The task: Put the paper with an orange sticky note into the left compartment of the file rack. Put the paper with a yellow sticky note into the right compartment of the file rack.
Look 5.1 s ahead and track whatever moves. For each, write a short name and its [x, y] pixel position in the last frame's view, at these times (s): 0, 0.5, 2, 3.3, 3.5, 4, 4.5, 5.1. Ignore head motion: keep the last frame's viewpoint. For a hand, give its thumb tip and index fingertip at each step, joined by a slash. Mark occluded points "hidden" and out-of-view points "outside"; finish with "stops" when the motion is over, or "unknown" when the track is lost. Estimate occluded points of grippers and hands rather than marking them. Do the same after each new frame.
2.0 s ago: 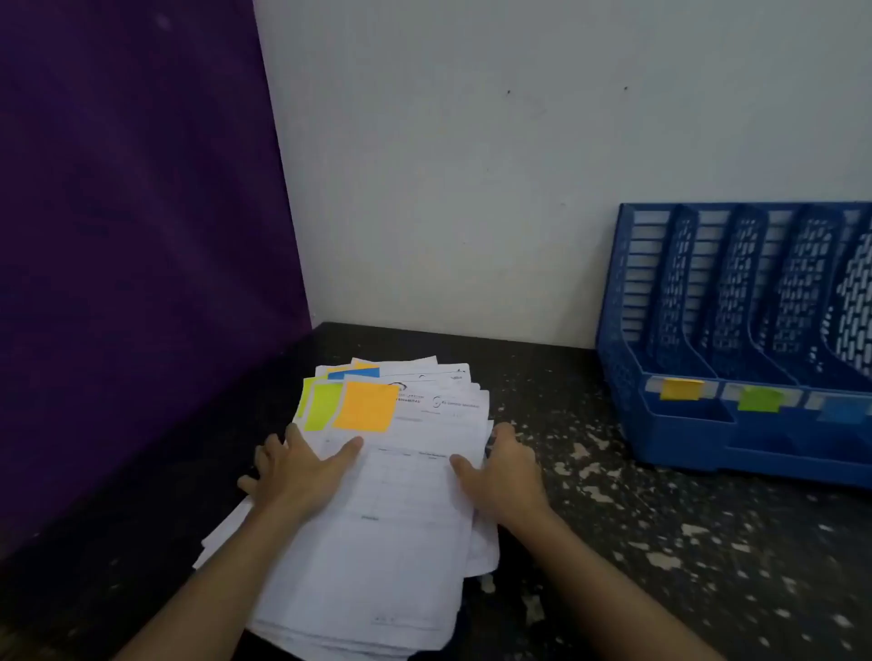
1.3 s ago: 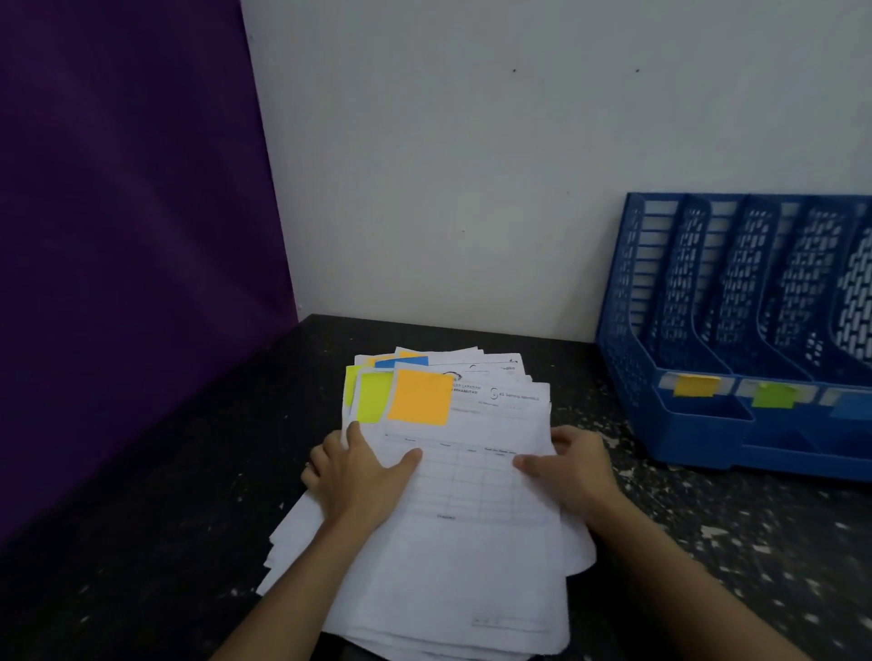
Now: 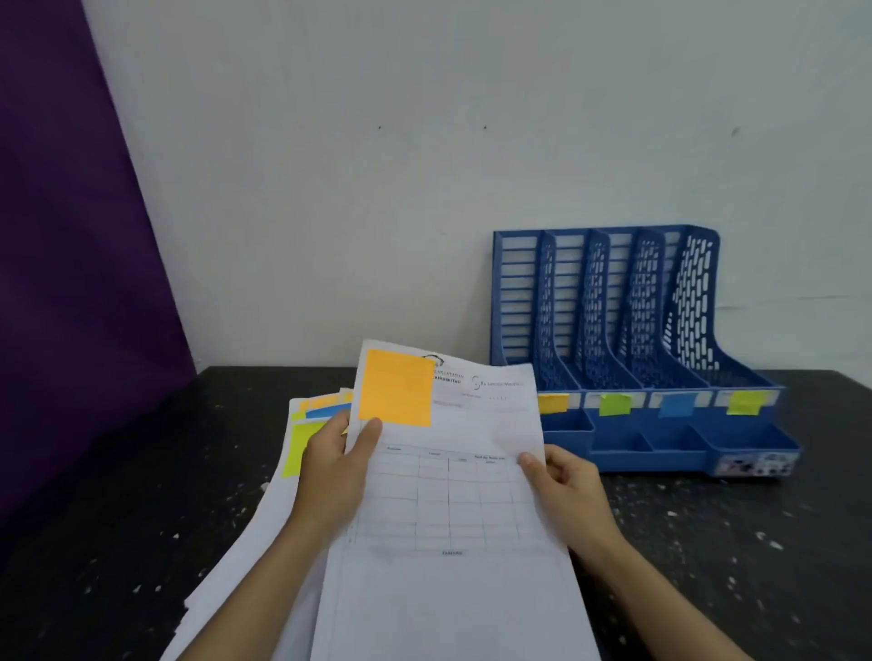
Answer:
table form with orange sticky note: [451, 504] [505, 303] [525, 297] [541, 295] stops
mostly blank paper with yellow sticky note: [272, 545] [272, 545] [272, 545] [421, 545] [425, 531] [467, 503] [603, 404] [668, 375]
left hand: [375, 418]/[385, 415] [444, 276]/[445, 287] [534, 393]/[534, 353] [354, 479]/[338, 449] [358, 460]/[347, 466] [389, 452]/[398, 440] [521, 393]/[531, 380] [600, 394]/[588, 358]
right hand: [523, 454]/[513, 461] [488, 418]/[506, 348] [515, 351]/[529, 343] [489, 468]/[484, 455] [497, 461]/[490, 448] [531, 452]/[528, 435] [558, 448]/[582, 407] [655, 461]/[632, 395]

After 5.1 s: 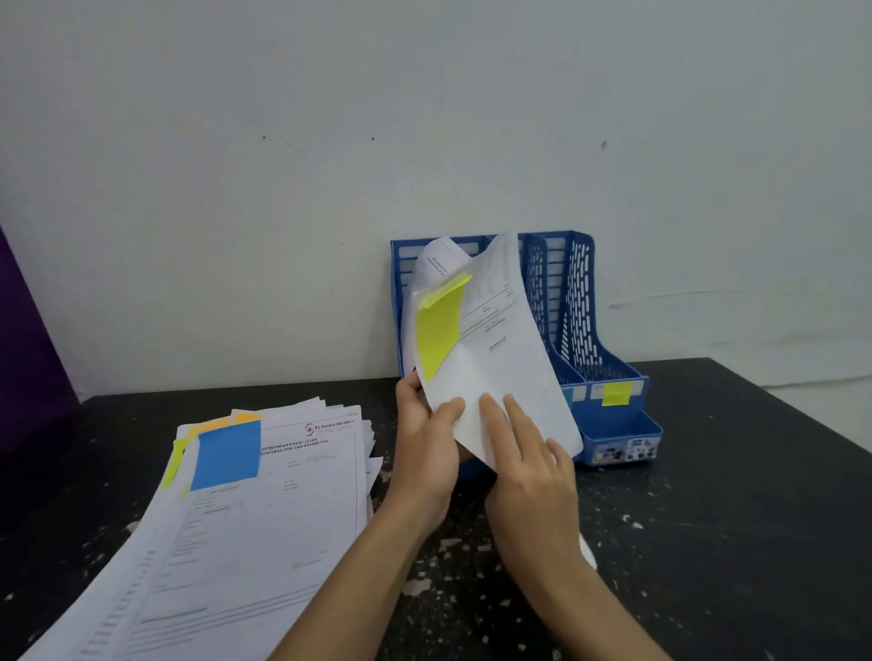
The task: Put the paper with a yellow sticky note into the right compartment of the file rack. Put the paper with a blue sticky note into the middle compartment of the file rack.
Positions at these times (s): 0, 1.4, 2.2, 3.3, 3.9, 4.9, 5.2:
mostly blank paper with yellow sticky note: [497, 375] [624, 251] [569, 284] [560, 290] stops
letterhead form with blue sticky note: [252, 538] [252, 538] [252, 538] [287, 555] [293, 556] [376, 368] [412, 311]
left hand: [458, 397]/[446, 362] [504, 470]/[501, 387] [502, 467]/[498, 386] [217, 493]/[220, 473] [200, 506]/[166, 478] [290, 336]/[293, 315] [345, 288]/[341, 261]
right hand: [509, 458]/[489, 395] [644, 305]/[637, 277] [573, 332]/[577, 308] [354, 467]/[361, 469] [351, 480]/[352, 484] [379, 386]/[403, 339] [363, 398]/[413, 321]

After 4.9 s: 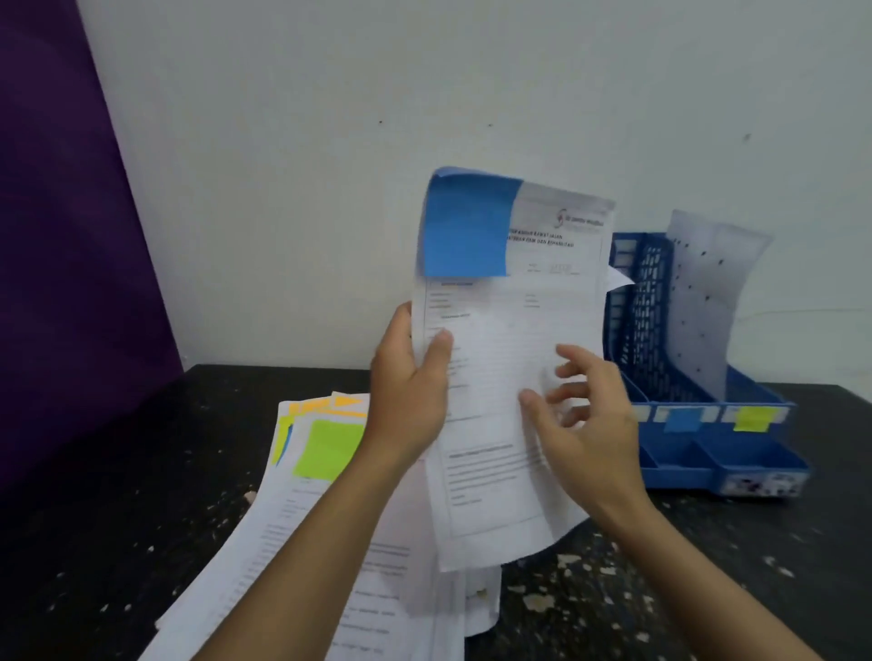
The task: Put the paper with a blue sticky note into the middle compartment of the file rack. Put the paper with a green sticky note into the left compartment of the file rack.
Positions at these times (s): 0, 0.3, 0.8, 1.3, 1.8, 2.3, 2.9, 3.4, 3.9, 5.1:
letterhead form with blue sticky note: [511, 368] [568, 310] [625, 272] [696, 307] [673, 295] [646, 292] [651, 297] stops
letter with green sticky note: [334, 552] [334, 552] [334, 552] [334, 552] [334, 552] [334, 552] [334, 552] [339, 565] [384, 552] [599, 308]
left hand: [444, 329]/[453, 308] [508, 283]/[509, 254] [575, 250]/[580, 221] [622, 336]/[624, 285] [583, 398]/[579, 338] [578, 403]/[577, 337] [459, 427]/[458, 381] [300, 482]/[280, 448] [314, 476]/[293, 450] [561, 266]/[563, 267]
right hand: [524, 389]/[555, 341] [527, 402]/[572, 323] [648, 418]/[638, 326] [776, 336]/[751, 287] [715, 327]/[710, 279] [660, 365]/[659, 345] [542, 427]/[541, 393] [448, 493]/[452, 491] [478, 475]/[473, 473] [618, 370]/[630, 342]

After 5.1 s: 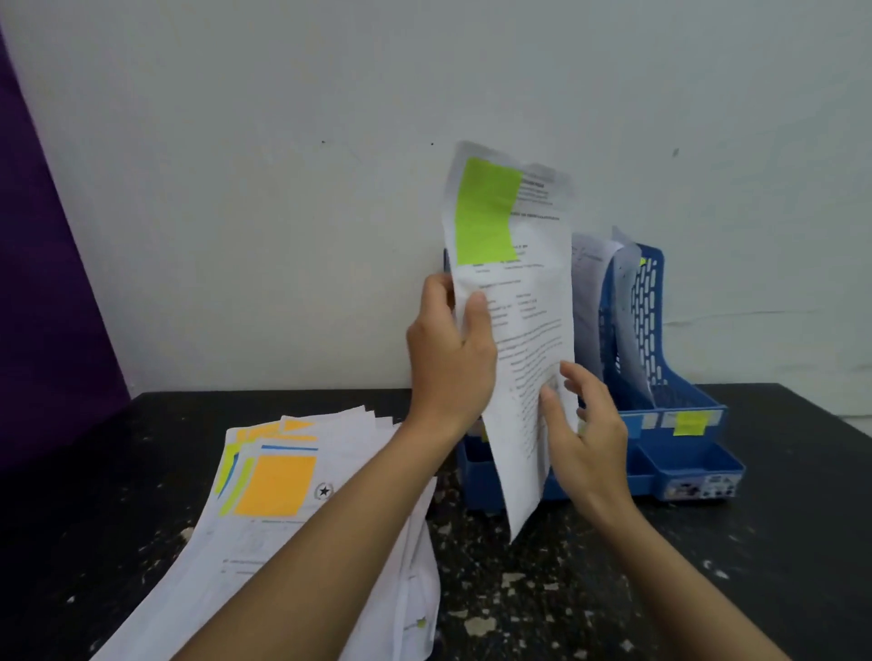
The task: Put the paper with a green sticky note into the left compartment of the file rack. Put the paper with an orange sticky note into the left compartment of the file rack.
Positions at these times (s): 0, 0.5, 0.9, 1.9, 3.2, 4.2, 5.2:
table form with orange sticky note: [482, 307] [482, 307] [482, 307] [466, 306] [467, 314] [467, 314] [463, 306]
letter with green sticky note: [518, 327] [556, 291] [561, 295] [532, 311] [536, 318] stops
star-emblem paper with orange sticky note: [272, 552] [272, 552] [272, 552] [272, 552] [308, 608] [352, 577] [369, 335]
left hand: [475, 288]/[476, 289] [539, 268]/[538, 264] [587, 331]/[572, 303] [483, 335]/[454, 280] [294, 538]/[293, 512] [278, 524]/[283, 494] [333, 319]/[348, 302]
right hand: [546, 386]/[558, 356] [540, 378]/[565, 307] [587, 370]/[590, 309] [547, 375]/[559, 319] [406, 520]/[403, 527] [444, 496]/[448, 474] [453, 369]/[464, 324]

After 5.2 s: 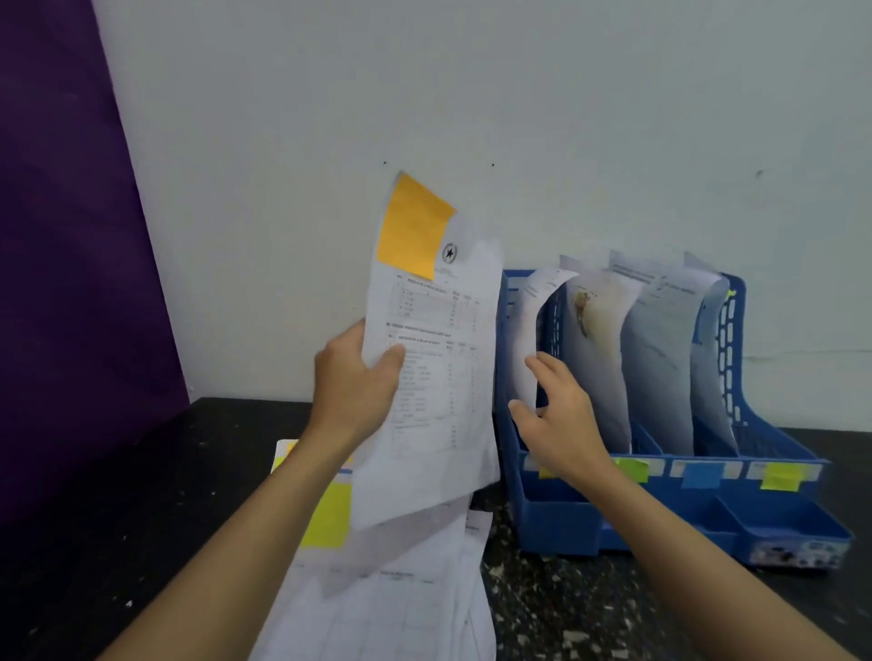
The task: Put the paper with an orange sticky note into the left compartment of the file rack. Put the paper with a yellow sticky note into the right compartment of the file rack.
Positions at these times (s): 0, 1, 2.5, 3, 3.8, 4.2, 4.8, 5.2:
table form with orange sticky note: [526, 334] [555, 311] [507, 360] stops
star-emblem paper with orange sticky note: [429, 361] [529, 318] [512, 365] stops
table form with yellow sticky note: [368, 586] [368, 586] [368, 586] outside [357, 649] [444, 555] [703, 379] outside
left hand: [395, 343]/[412, 327] [525, 335]/[516, 306] [346, 590]/[362, 563] [295, 562]/[304, 522] [312, 541]/[317, 515] [386, 456]/[386, 435] [638, 406]/[628, 365] [690, 479]/[659, 414]
right hand: [513, 400]/[525, 352] [549, 383]/[545, 337] [450, 559]/[445, 555] [458, 561]/[469, 520] [492, 515]/[493, 489] [480, 500]/[503, 460] [691, 533]/[675, 430] outside

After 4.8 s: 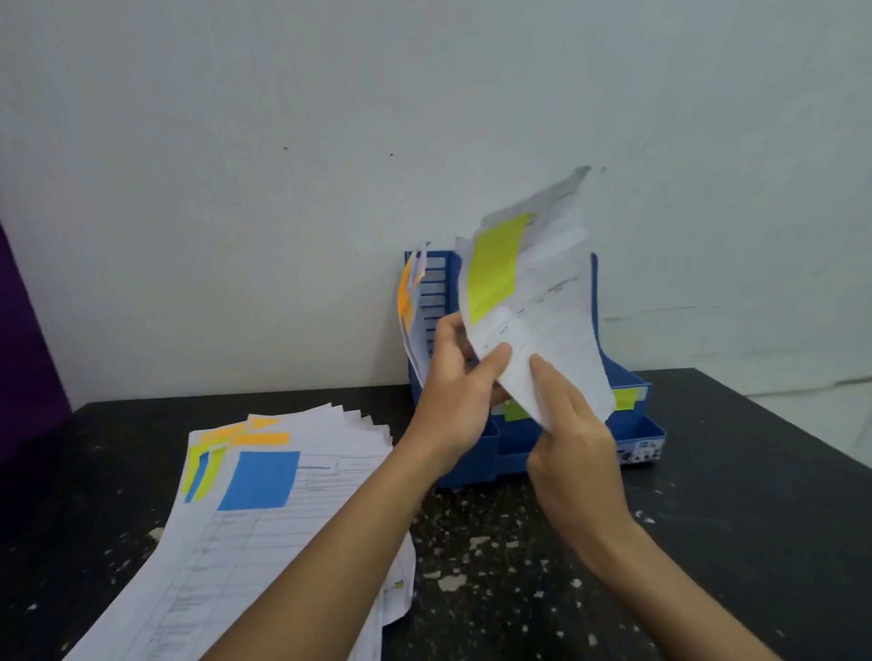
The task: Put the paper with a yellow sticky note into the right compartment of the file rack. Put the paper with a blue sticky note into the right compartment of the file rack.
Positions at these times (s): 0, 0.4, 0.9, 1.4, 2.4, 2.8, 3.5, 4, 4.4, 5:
table form with yellow sticky note: [538, 307] [651, 267] [650, 271] [597, 266] [579, 316] stops
lined form with blue sticky note: [252, 559] [252, 559] [252, 559] [252, 559] [252, 559] [252, 559] [254, 581] [241, 547] [253, 541] [323, 475]
left hand: [505, 338]/[497, 308] [550, 396]/[531, 353] [553, 444]/[539, 373] [569, 459]/[538, 372] [565, 430]/[539, 367] [436, 430]/[442, 400] [238, 514]/[212, 490] [231, 497]/[205, 479] [237, 494]/[239, 487] [279, 457]/[283, 440]
right hand: [550, 431]/[535, 357] [695, 364]/[668, 303] [680, 330]/[666, 288] [609, 313]/[606, 285] [571, 367]/[568, 366] [480, 414]/[477, 414] [363, 496]/[390, 500] [401, 465]/[391, 462] [405, 466]/[397, 472] [444, 437]/[433, 431]

